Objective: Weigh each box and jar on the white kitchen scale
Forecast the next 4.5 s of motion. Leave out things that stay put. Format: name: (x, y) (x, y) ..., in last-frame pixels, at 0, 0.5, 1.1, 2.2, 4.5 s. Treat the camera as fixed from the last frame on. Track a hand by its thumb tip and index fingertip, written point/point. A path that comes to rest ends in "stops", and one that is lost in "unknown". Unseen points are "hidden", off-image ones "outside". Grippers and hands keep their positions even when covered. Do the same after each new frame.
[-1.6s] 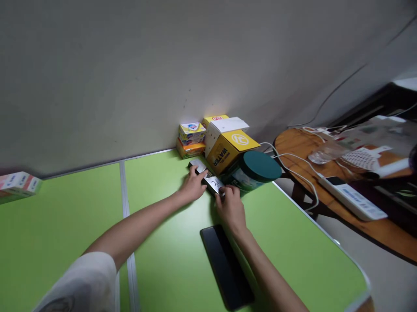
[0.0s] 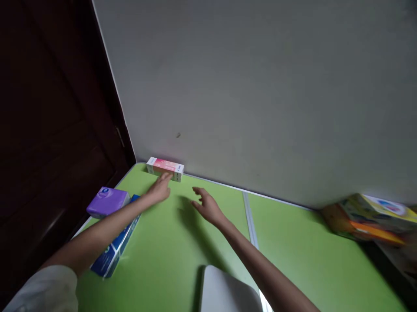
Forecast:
pink and white toothpaste box: (166, 166) (172, 167) (232, 307) outside outside
left hand: (168, 189)/(174, 176) (160, 170)/(166, 161) (203, 310)/(216, 275) (179, 309)/(183, 258) (200, 299)/(207, 279)
right hand: (192, 200)/(190, 188) (184, 177)/(182, 165) outside/(266, 309) outside outside

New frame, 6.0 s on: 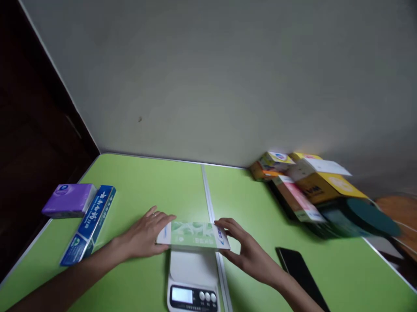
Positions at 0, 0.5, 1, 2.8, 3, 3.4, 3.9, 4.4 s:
light green and white toothpaste box: (193, 235) (198, 247) (198, 247) (306, 193) (303, 191) (305, 195) stops
blue toothpaste box: (90, 224) (90, 224) (90, 224) (90, 224) (90, 224) (90, 224) (92, 221) (141, 238)
left hand: (168, 248)/(176, 219) (157, 254)/(153, 217) (149, 260)/(150, 232) unknown
right hand: (222, 246)/(213, 224) (250, 268)/(248, 243) (250, 277)/(244, 250) (323, 213)/(327, 213) (324, 211)/(328, 211) (219, 235)/(211, 234) (128, 218)/(122, 202) (171, 224)/(159, 209)

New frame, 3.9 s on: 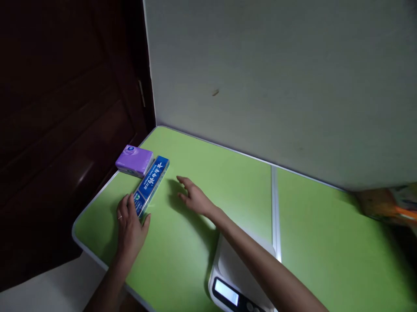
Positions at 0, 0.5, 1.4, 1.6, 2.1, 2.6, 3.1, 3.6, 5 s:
blue toothpaste box: (149, 185) (192, 219) (248, 258) (248, 258) (246, 257) outside outside outside outside
purple tissue pack: (135, 160) (135, 160) (135, 160) (135, 160) (135, 160) hidden hidden hidden (170, 175)
left hand: (146, 210)/(134, 194) (161, 236)/(166, 214) (173, 228)/(178, 200) (171, 228)/(179, 201) (209, 247)/(215, 227) outside/(405, 248) outside/(405, 244) outside (146, 186)/(148, 174)
right hand: (179, 194)/(175, 177) (229, 219)/(217, 198) outside/(355, 303) outside/(350, 302) outside/(307, 268) outside outside outside (182, 200)/(186, 176)

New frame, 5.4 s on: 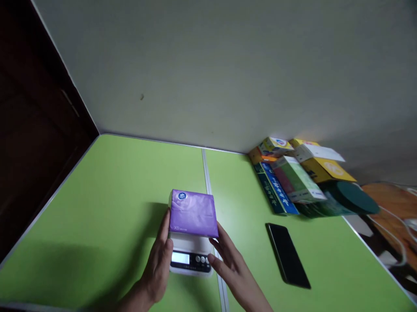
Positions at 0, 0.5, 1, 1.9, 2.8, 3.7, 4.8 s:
purple tissue pack: (193, 214) (195, 218) (195, 218) (236, 221) (371, 141) (332, 140) (332, 140)
left hand: (168, 236)/(168, 212) (152, 223)/(151, 205) (150, 225)/(150, 208) (229, 213)/(212, 201) (374, 131)/(366, 130) (315, 199)/(308, 192) (176, 241)/(174, 220)
right hand: (210, 250)/(214, 221) (240, 247)/(233, 227) (238, 242)/(228, 224) (277, 265)/(272, 244) (371, 158)/(402, 145) (300, 210)/(293, 195) (213, 249)/(213, 227)

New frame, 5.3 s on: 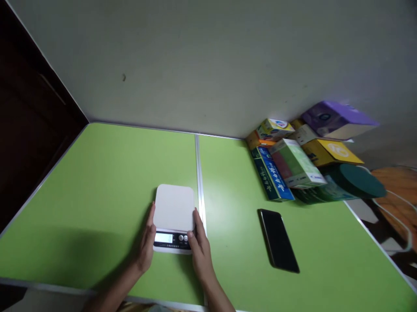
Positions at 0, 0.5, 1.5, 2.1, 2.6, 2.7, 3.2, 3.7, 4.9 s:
blue toothpaste box: (272, 173) (272, 173) (272, 173) (274, 170) (277, 186) (271, 194) (188, 207) (189, 208) (85, 145)
left hand: (151, 224)/(153, 206) (149, 225)/(149, 203) (356, 234)/(329, 217) (322, 199)/(301, 184) (263, 168)/(246, 160) (243, 158)/(233, 154) (146, 195)/(150, 189) (136, 204)/(135, 192) (80, 163)/(69, 158)
right hand: (189, 231)/(194, 211) (194, 233)/(198, 211) (331, 235)/(324, 216) (302, 202)/(300, 198) (304, 209)/(312, 210) (306, 226)/(314, 224) (222, 232)/(224, 226) (231, 230)/(237, 212) (142, 178)/(136, 172)

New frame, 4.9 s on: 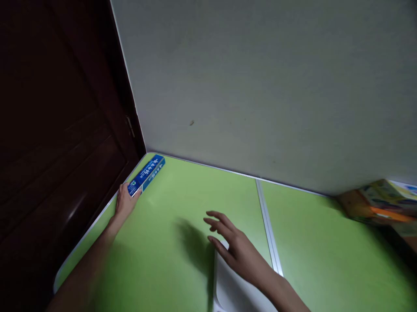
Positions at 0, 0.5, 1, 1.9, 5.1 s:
light green and white toothpaste box: outside outside outside outside (247, 276)
blue toothpaste box: (146, 174) (142, 165) stops
left hand: (138, 190)/(131, 184) (137, 178)/(129, 173) (153, 183)/(144, 171) outside (206, 279)/(209, 245)

